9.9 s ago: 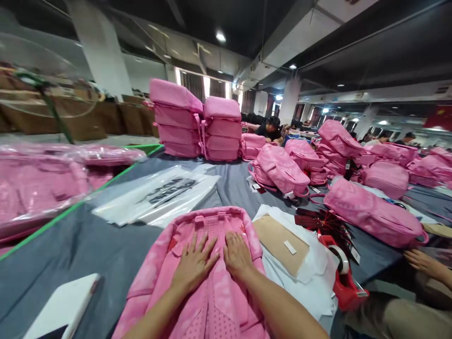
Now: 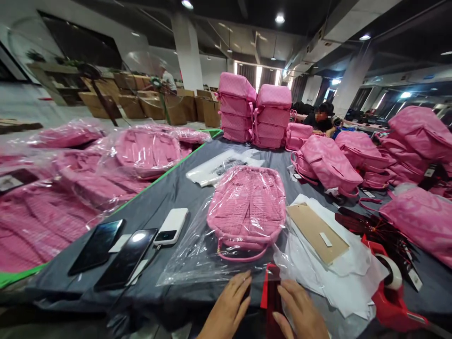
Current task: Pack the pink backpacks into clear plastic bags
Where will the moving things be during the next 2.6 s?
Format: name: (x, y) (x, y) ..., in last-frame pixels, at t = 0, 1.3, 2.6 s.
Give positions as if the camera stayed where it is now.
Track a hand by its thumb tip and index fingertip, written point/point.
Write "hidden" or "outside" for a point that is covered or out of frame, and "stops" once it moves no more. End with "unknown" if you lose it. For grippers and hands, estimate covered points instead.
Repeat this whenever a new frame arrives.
left hand: (243, 302)/(250, 285) (237, 250)/(240, 242) (277, 301)/(285, 301)

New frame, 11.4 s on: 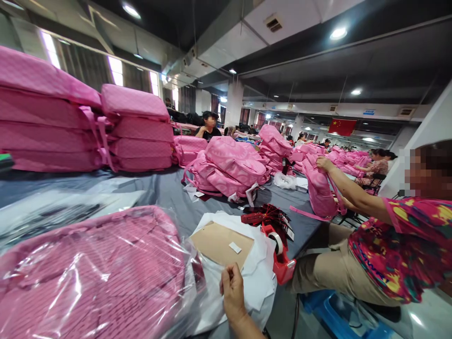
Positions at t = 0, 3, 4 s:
right hand: (223, 268)/(222, 278) (241, 296)/(248, 307) outside

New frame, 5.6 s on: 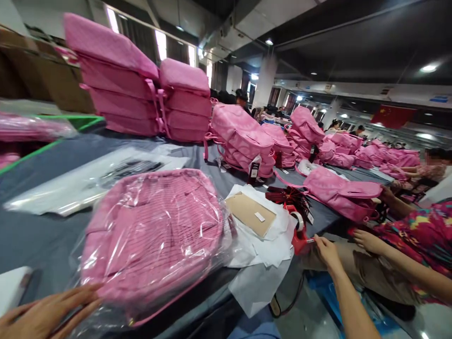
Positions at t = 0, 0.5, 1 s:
right hand: (315, 233)/(313, 242) (310, 232)/(309, 238) (267, 248)/(271, 259)

